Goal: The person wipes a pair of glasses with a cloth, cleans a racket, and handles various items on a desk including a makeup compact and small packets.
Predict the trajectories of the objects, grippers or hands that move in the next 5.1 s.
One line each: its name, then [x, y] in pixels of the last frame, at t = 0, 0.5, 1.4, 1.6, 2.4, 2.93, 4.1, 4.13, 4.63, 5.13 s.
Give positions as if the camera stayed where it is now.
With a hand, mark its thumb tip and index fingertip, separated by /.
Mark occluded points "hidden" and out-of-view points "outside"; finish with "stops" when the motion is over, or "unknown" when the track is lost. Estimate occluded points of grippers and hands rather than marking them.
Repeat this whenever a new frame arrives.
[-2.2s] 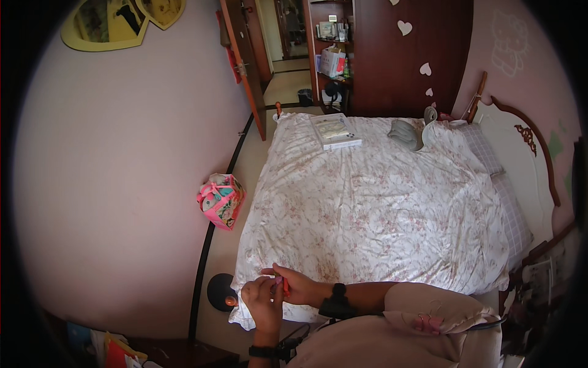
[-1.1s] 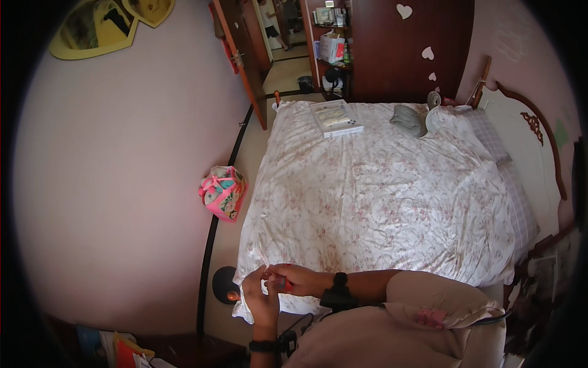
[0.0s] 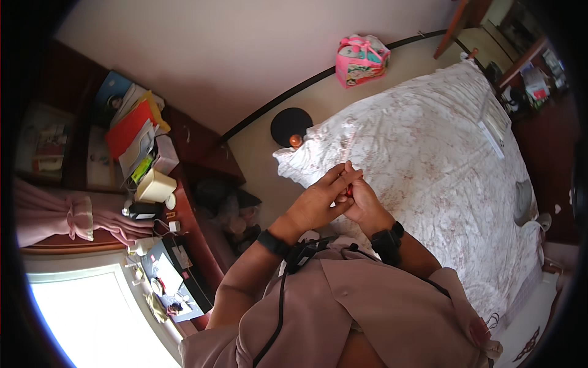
bunch of small colorful clips: [349, 190] [291, 173] [305, 102] [307, 90] [311, 109] [337, 116] [440, 50] [445, 50] [466, 39] [482, 43]
left hand: [346, 206]/[358, 175] [262, 177]/[260, 153] [259, 57]/[265, 52] [273, 43]/[277, 37] outside [260, 2]/[252, 2] outside outside outside [487, 16]/[488, 17]
right hand: [350, 162]/[343, 177] [285, 144]/[286, 156] [292, 70]/[290, 72] [314, 79]/[311, 79] [321, 101]/[320, 100] [351, 111]/[349, 109] [445, 49]/[443, 49] [449, 49]/[447, 49] [470, 38]/[469, 39] [486, 45]/[484, 43]

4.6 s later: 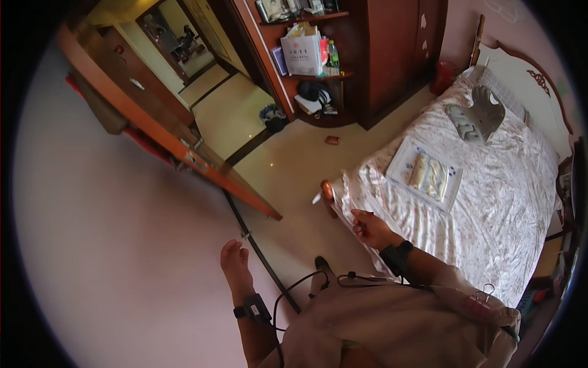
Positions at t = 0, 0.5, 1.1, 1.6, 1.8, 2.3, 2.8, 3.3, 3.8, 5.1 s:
bunch of small colorful clips: [362, 226] [327, 165] [319, 122] [330, 105] [347, 95] [347, 100] [345, 121] [356, 124] [371, 118] [358, 72]
left hand: [235, 246]/[234, 243] [255, 121]/[256, 117] [261, 82]/[263, 80] [281, 64]/[283, 64] [293, 61]/[296, 62] [302, 67]/[304, 68] [313, 71]/[314, 73] [328, 71]/[328, 73] [329, 64]/[331, 65] [279, 30]/[277, 28]
right hand: [356, 213]/[354, 214] [326, 155]/[324, 159] [316, 113]/[313, 116] [330, 99]/[329, 100] [346, 89]/[345, 90] [346, 95]/[345, 97] [353, 116]/[351, 115] [365, 120]/[363, 121] [372, 112]/[371, 115] [357, 67]/[352, 69]

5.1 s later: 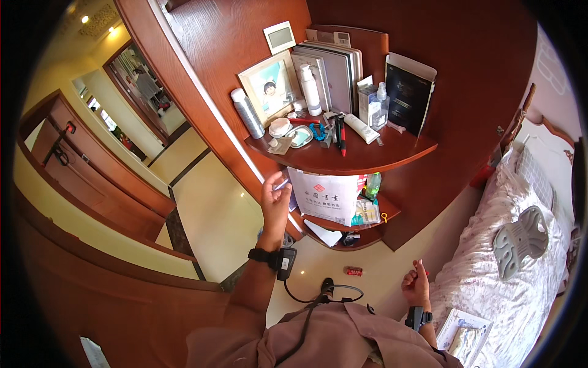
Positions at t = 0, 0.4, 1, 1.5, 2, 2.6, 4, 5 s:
bunch of small colorful clips: [424, 273] hidden hidden hidden hidden hidden outside hidden
left hand: [289, 186]/[283, 175] [285, 173]/[267, 162] [355, 204]/[348, 190] [374, 215]/[371, 207] [403, 228]/[404, 225] [448, 283]/[448, 287] outside unknown
right hand: [423, 260]/[414, 264] [426, 264]/[413, 268] [444, 309]/[439, 310] [446, 321]/[441, 321] [425, 342]/[420, 347] outside outside unknown

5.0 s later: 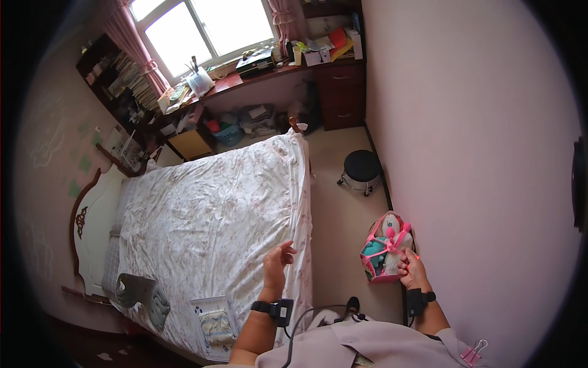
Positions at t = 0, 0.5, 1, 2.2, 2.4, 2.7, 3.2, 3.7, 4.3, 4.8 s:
bunch of small colorful clips: hidden hidden hidden [313, 52] [315, 53] [331, 44] [335, 42] [336, 43] [296, 42] [262, 45]
left hand: [278, 248]/[291, 243] [275, 160]/[283, 169] [293, 92]/[302, 97] [296, 52]/[293, 52] [301, 50]/[295, 47] [306, 50]/[302, 46] [303, 52]/[302, 50] [298, 51]/[297, 49] [282, 52]/[282, 50] [256, 46]/[262, 46]
right hand: [409, 248]/[404, 251] [383, 171]/[382, 175] [384, 121]/[382, 124] [309, 54]/[313, 50] [314, 53]/[316, 53] [326, 46]/[329, 47] [330, 43]/[334, 45] [331, 43]/[334, 45] [326, 37]/[330, 40] [258, 46]/[258, 47]

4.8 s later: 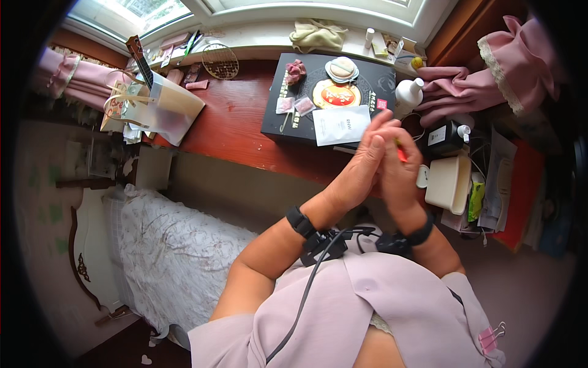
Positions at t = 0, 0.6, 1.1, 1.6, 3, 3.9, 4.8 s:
bunch of small colorful clips: [401, 154] hidden hidden [195, 166] [105, 174] [100, 150] [110, 134]
left hand: [374, 134]/[393, 120] [276, 119]/[303, 104] [278, 118]/[300, 112] [178, 148]/[189, 141] [102, 171]/[101, 171] [96, 152]/[96, 150] [101, 136]/[99, 131]
right hand: [383, 137]/[377, 136] [280, 119]/[280, 100] [293, 114]/[286, 108] [181, 147]/[182, 137] [102, 167]/[100, 174] [100, 142]/[97, 146] [110, 125]/[107, 131]

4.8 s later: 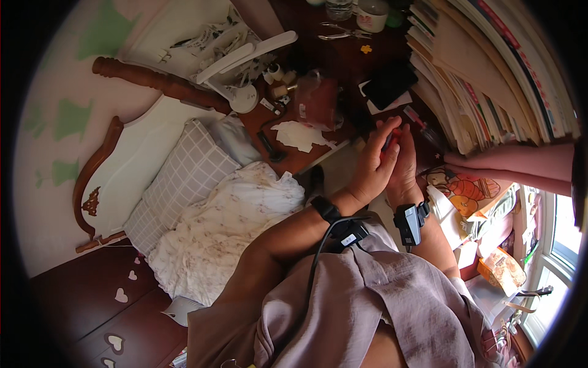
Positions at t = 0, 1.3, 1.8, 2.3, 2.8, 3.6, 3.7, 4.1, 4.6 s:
bunch of small colorful clips: [390, 140] hidden hidden hidden hidden hidden hidden hidden [318, 107]
left hand: [396, 147]/[396, 120] [291, 112]/[286, 110] [284, 112]/[277, 97] [299, 115]/[306, 110] [314, 130]/[319, 129] [316, 125]/[323, 120] [313, 123]/[320, 116] [303, 118]/[306, 114] [297, 122]/[302, 119]
right hand: [407, 127]/[387, 122] [318, 127]/[319, 114] [336, 139]/[341, 136] [331, 128]/[337, 126] [337, 133]/[339, 136] [332, 130]/[334, 134] [332, 130]/[334, 133] [331, 129]/[333, 131] [323, 90]/[317, 95]

